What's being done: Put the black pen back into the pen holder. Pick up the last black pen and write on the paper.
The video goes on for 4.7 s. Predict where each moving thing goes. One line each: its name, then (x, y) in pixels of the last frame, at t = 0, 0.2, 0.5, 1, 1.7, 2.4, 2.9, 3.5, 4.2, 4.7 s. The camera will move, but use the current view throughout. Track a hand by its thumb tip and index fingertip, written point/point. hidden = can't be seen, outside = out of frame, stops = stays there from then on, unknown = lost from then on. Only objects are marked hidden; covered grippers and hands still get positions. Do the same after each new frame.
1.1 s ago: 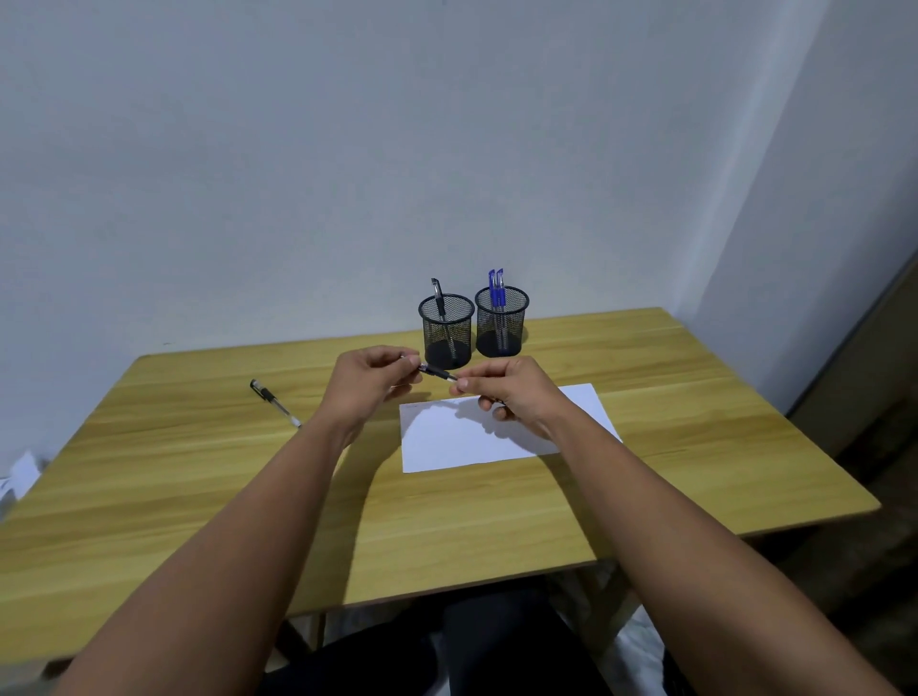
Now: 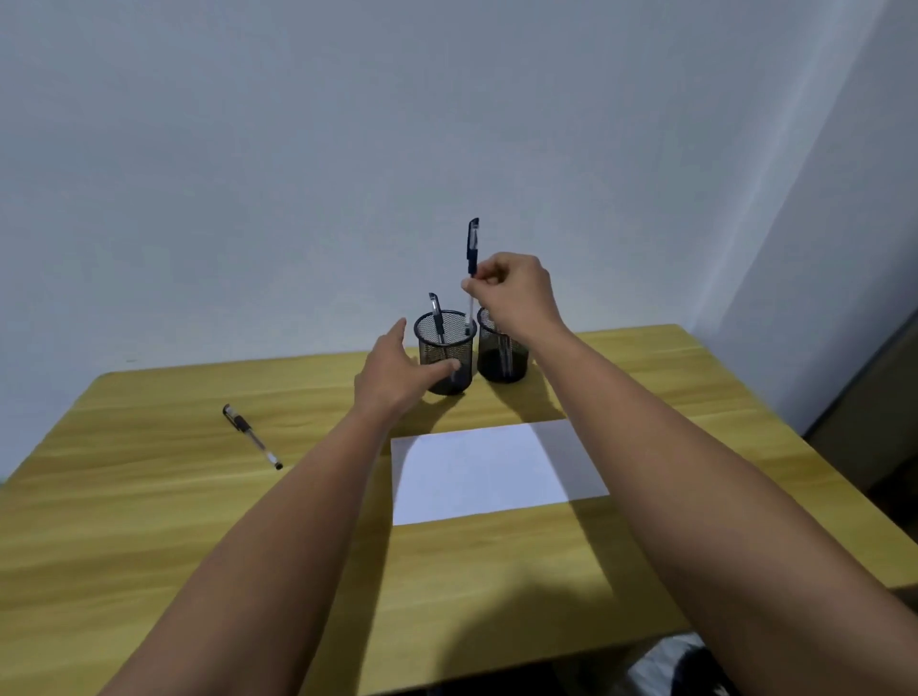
black pen: (472, 274) (447, 293) (448, 318) (450, 334) stops
black pen: (252, 436) (252, 436) (252, 436) (262, 447) (317, 378) (566, 320) (565, 399) (558, 412) stops
black pen cap: (231, 415) (231, 415) (231, 415) (255, 410) (290, 402) (379, 415) (363, 425) (344, 438) stops
left hand: (462, 362)/(403, 321) (474, 358)/(430, 328) (470, 357)/(435, 337) (271, 381)/(277, 364) (293, 407)/(301, 406) (373, 418)/(365, 435) (410, 466)/(408, 438) (416, 480)/(407, 441) stops
right hand: (464, 282)/(472, 283) (443, 306)/(450, 305) (451, 322)/(452, 320) (338, 351)/(333, 358) (329, 361)/(331, 368) (550, 313)/(541, 335) (528, 380)/(527, 412) (515, 406)/(531, 430) (522, 406)/(535, 433) (528, 408)/(545, 434)

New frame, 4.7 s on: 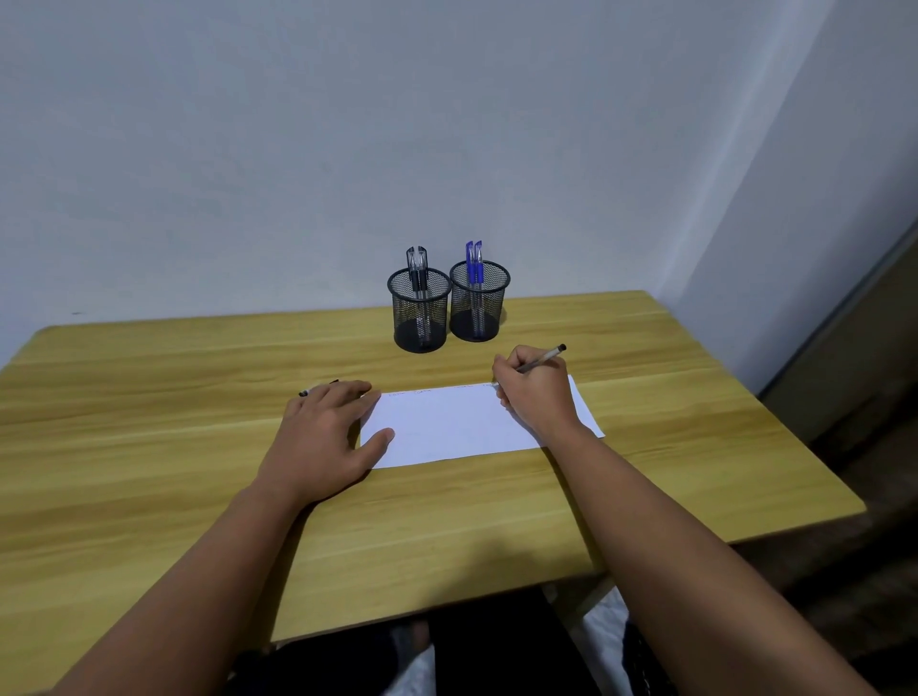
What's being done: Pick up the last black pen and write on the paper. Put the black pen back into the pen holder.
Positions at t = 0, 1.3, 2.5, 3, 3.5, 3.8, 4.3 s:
black pen: (531, 364) (564, 354) (448, 348) (432, 349) (444, 352) (457, 220) (424, 256)
black pen cap: (311, 390) (311, 390) (335, 377) (375, 355) (412, 322) (455, 176) (426, 223)
left hand: (386, 431)/(378, 396) (385, 432)/(379, 397) (323, 380)/(330, 378) (359, 361)/(367, 357) (402, 306)/(408, 310) (408, 301)/(373, 255) (442, 313)/(401, 288)
right hand: (498, 364)/(513, 389) (530, 354)/(530, 374) (445, 348)/(444, 350) (440, 346)/(438, 349) (439, 354)/(438, 348) (449, 235)/(459, 234) (420, 271)/(428, 270)

